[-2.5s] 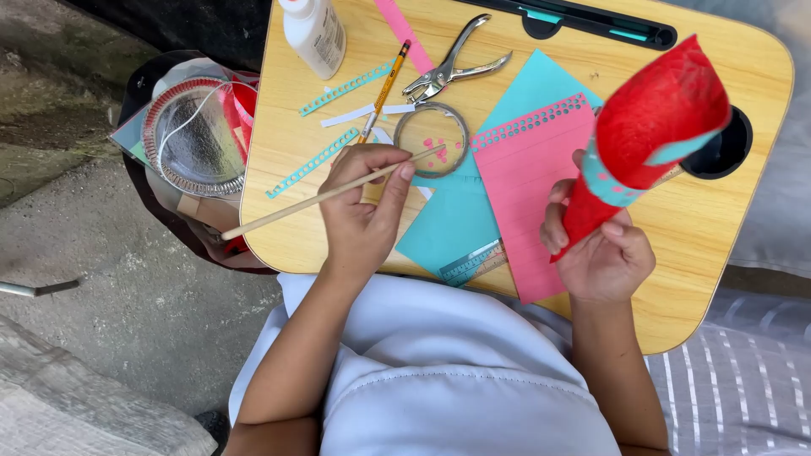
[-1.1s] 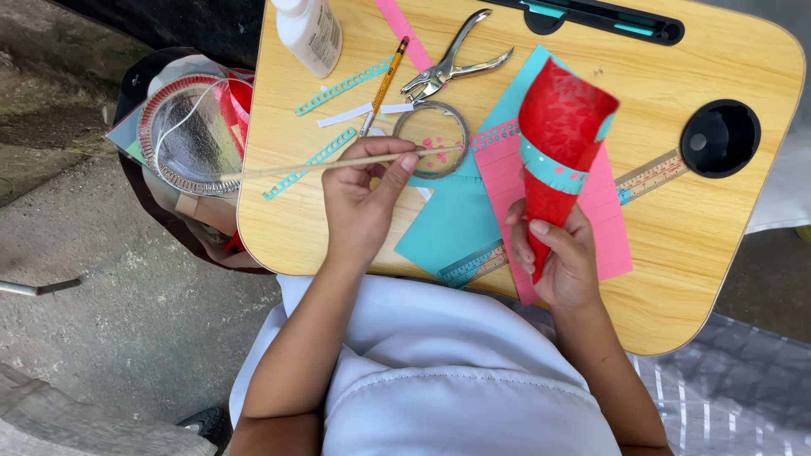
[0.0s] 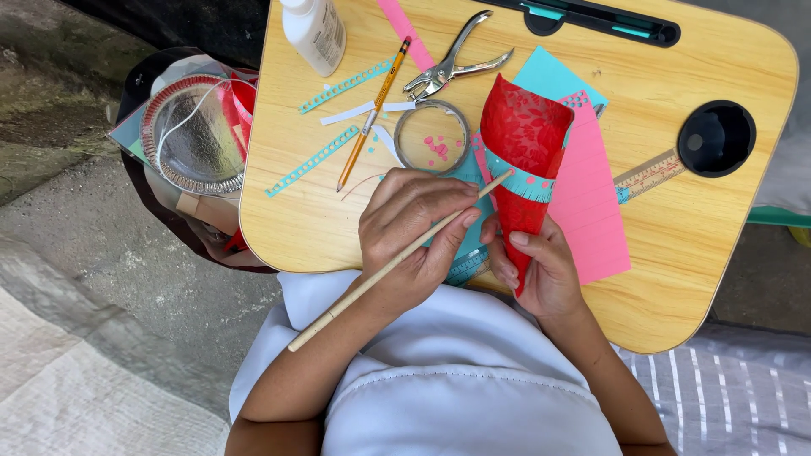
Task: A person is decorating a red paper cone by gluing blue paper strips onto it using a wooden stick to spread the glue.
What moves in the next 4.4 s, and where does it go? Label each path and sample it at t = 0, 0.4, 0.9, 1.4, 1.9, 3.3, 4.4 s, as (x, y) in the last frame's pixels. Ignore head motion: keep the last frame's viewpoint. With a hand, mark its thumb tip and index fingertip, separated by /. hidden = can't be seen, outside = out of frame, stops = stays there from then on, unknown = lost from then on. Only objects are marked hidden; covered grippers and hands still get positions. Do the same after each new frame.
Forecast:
long wooden stick: (402, 258) (403, 259) (405, 259) (401, 259) (384, 248) (377, 239) (386, 239)
left hand: (475, 206)/(484, 196) (477, 206)/(483, 196) (477, 207)/(484, 197) (477, 208)/(482, 198) (474, 209)/(473, 196) stops

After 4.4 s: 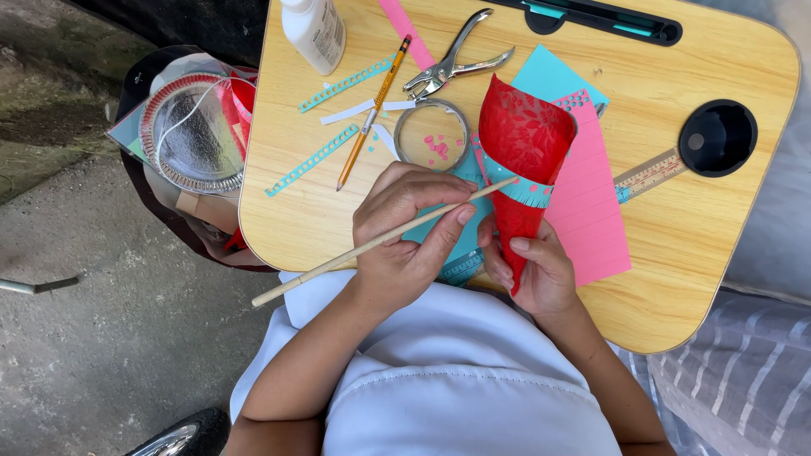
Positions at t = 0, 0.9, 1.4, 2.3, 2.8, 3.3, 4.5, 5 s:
red paper cone with blue fringe: (522, 171) (573, 149) (576, 146) (527, 161) (513, 166) (534, 113) (512, 126) (513, 127)
long wooden stick: (385, 239) (303, 183) (376, 158) (360, 234) (422, 279) (425, 289) (438, 254) (436, 254)
left hand: (471, 203)/(472, 197) (400, 158)/(392, 150) (413, 156)/(411, 157) (452, 188)/(440, 188) (481, 213)/(481, 213) (490, 214)/(469, 213) (473, 192)/(475, 185) (478, 192)/(474, 183)
right hand: (513, 247)/(495, 221) (562, 236)/(524, 185) (528, 228)/(520, 180) (496, 224)/(486, 191) (486, 230)/(481, 210) (495, 207)/(492, 197) (485, 209)/(483, 190) (486, 208)/(489, 199)

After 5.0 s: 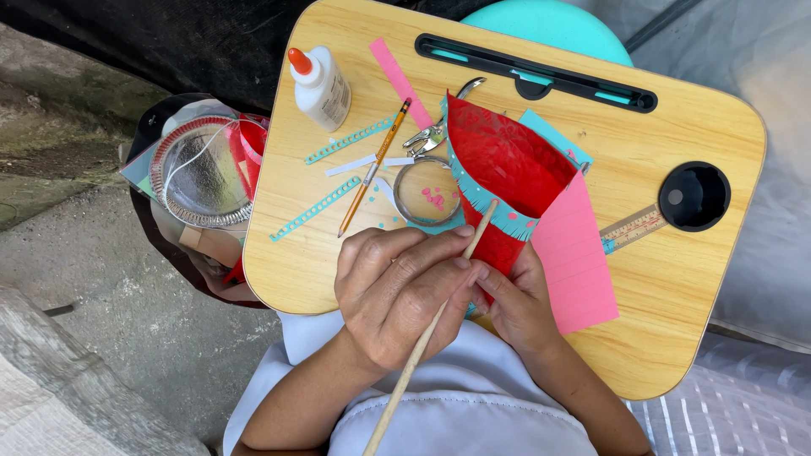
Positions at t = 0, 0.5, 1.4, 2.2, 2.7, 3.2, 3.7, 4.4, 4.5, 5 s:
red paper cone with blue fringe: (504, 190) (504, 196) (576, 172) (570, 188) (550, 187) (508, 219) (505, 220) (502, 217) (502, 217) (521, 211)
long wooden stick: (432, 327) (361, 343) (341, 204) (390, 205) (303, 254) (352, 378) (367, 376) (365, 365) (363, 366) (317, 313)
left hand: (471, 271)/(467, 263) (453, 265)/(445, 259) (396, 189)/(392, 190) (425, 197)/(419, 199) (391, 220)/(380, 217) (454, 302)/(443, 298) (459, 296)/(447, 296) (456, 285)/(445, 285) (455, 284)/(443, 284) (418, 259)/(405, 258)
right hand: (480, 264)/(483, 254) (474, 269)/(473, 270) (543, 246)/(545, 221) (545, 255)/(561, 220) (519, 254)/(531, 221) (489, 275)/(489, 247) (485, 273)/(485, 240) (483, 274)/(487, 248) (484, 274)/(488, 249) (525, 270)/(507, 233)

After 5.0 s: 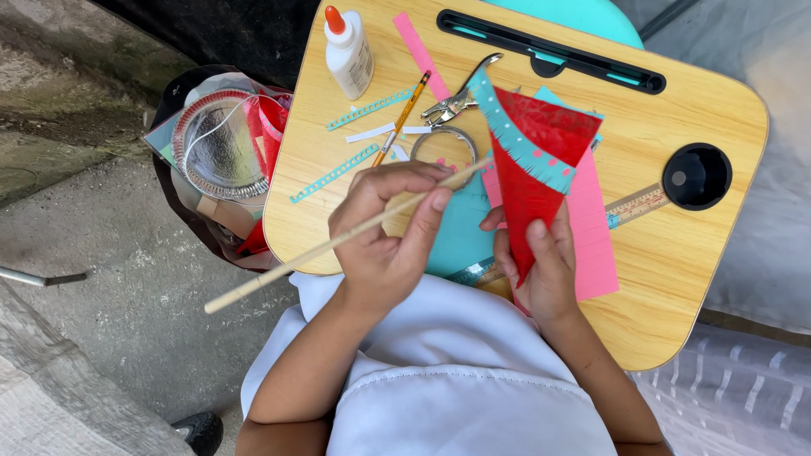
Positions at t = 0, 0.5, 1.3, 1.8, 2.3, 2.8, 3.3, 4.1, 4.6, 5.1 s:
red paper cone with blue fringe: (535, 167) (527, 186) (560, 182) (554, 175) (547, 178) (547, 177) (530, 185) (518, 194) stops
long wooden stick: (351, 233) (362, 237) (408, 164) (410, 162) (393, 158) (412, 161) (361, 195) (417, 246) (425, 254) (424, 258)
left hand: (444, 188)/(433, 187) (455, 193)/(444, 191) (446, 160)/(437, 160) (446, 158)/(439, 159) (439, 155)/(435, 157) (446, 155)/(439, 157) (445, 169)/(436, 166) (494, 193)/(486, 193) stops
right hand: (537, 221)/(520, 189) (542, 226)/(516, 199) (564, 226)/(527, 192) (553, 217)/(523, 186) (541, 216)/(525, 194) (536, 217)/(529, 199) (521, 224)/(514, 202) (508, 230)/(502, 204) stops

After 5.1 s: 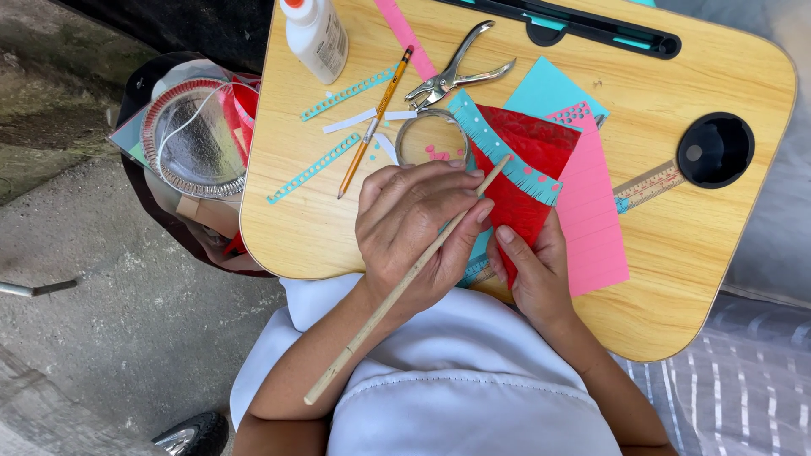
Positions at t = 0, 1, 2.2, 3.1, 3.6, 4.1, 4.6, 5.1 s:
red paper cone with blue fringe: (520, 181) (514, 184) (512, 186) (511, 188) (510, 187) (541, 175) (560, 166) (545, 171)
long wooden stick: (409, 277) (367, 242) (393, 280) (389, 279) (366, 255) (329, 169) (384, 162) (329, 142)
left hand: (489, 200)/(480, 204) (471, 194)/(455, 196) (477, 205)/(473, 208) (478, 208)/(474, 213) (469, 205)/(459, 205) (402, 147)/(397, 147) (421, 150)/(414, 153) (390, 133)/(384, 135)
right hand: (502, 225)/(502, 203) (501, 229)/(501, 203) (500, 228)/(500, 207) (504, 234)/(498, 204) (502, 231)/(495, 201) (534, 220)/(525, 195) (547, 213)/(530, 183) (532, 217)/(517, 193)

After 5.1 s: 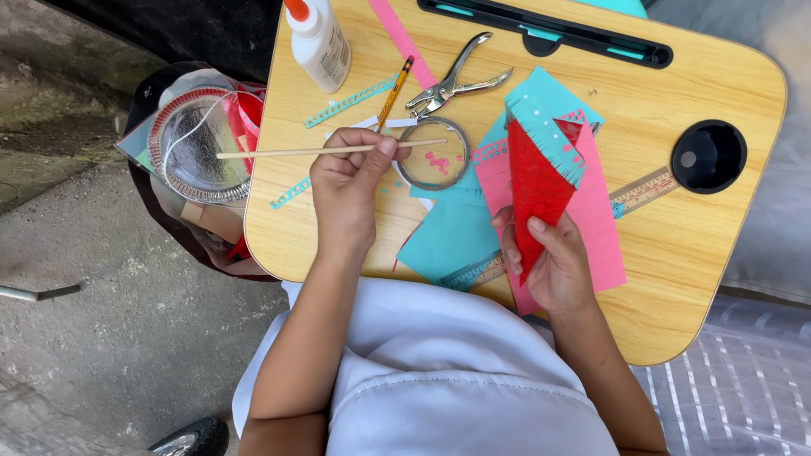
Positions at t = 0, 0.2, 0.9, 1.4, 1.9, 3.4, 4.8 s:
red paper cone with blue fringe: (542, 177) (526, 183) (507, 197) (504, 197) (504, 197) (547, 172) (537, 172)
long wooden stick: (332, 149) (349, 150) (379, 222) (378, 222) (368, 201) (369, 166) (377, 166)
left hand: (391, 141)/(385, 142) (381, 141)/(381, 145) (456, 190)/(446, 183) (454, 187)/(444, 180) (449, 179)/(436, 172) (413, 154)/(410, 159) (416, 154)/(411, 158)
right hand: (529, 222)/(515, 199) (520, 225)/(507, 206) (502, 235)/(490, 210) (498, 236)/(487, 210) (500, 235)/(486, 212) (534, 221)/(527, 195) (520, 222)/(523, 197)

